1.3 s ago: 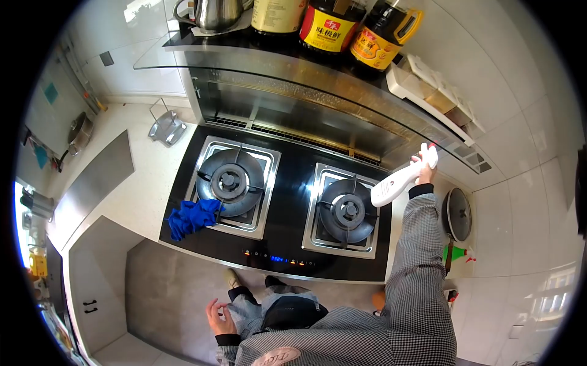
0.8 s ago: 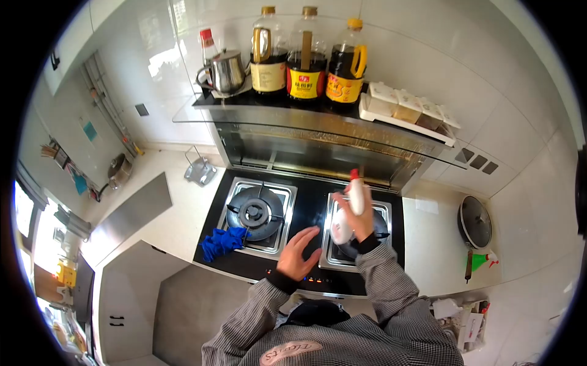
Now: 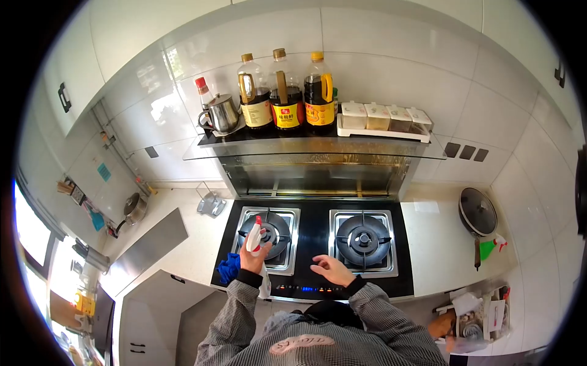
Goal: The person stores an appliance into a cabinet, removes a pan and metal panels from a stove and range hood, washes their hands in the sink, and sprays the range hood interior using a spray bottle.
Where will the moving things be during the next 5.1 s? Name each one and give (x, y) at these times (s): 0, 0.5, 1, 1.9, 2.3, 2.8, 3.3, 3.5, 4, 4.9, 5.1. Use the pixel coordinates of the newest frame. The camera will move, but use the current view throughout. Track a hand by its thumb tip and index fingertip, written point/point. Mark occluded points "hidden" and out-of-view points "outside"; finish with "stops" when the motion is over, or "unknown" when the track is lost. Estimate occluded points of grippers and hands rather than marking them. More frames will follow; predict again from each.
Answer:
white spray bottle with red nozzle: (258, 256) (244, 238) (239, 203) (254, 187) (288, 186) (321, 181) (341, 185) (344, 186) (339, 191) (354, 187) (359, 187)
left hand: (269, 246)/(260, 231) (250, 216)/(247, 206) (238, 171)/(235, 176) (245, 153)/(244, 158) (289, 154)/(285, 155) (323, 151)/(319, 146) (344, 155)/(340, 153) (347, 156)/(343, 154) (347, 159)/(344, 161) (366, 160)/(362, 164) (373, 160)/(369, 163)
right hand: (313, 268)/(315, 261) (374, 283)/(371, 283) (365, 343)/(366, 345) (336, 365)/(339, 364) outside/(348, 365) outside/(359, 364) (350, 346)/(353, 343) (343, 340)/(349, 338) (334, 341)/(343, 340) unknown

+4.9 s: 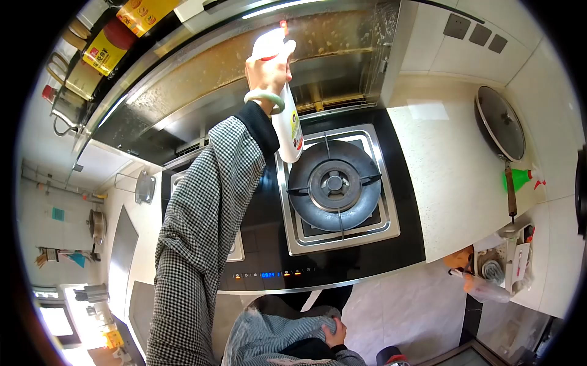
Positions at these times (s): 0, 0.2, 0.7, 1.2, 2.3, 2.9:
white spray bottle with red nozzle: (283, 105) (292, 101) (319, 96) (271, 121) (260, 125) (243, 126)
left hand: (293, 46)/(288, 56) (307, 40)/(301, 50) (348, 39)/(338, 48) (298, 66)/(290, 71) (281, 71)/(274, 78) (267, 101)/(259, 104)

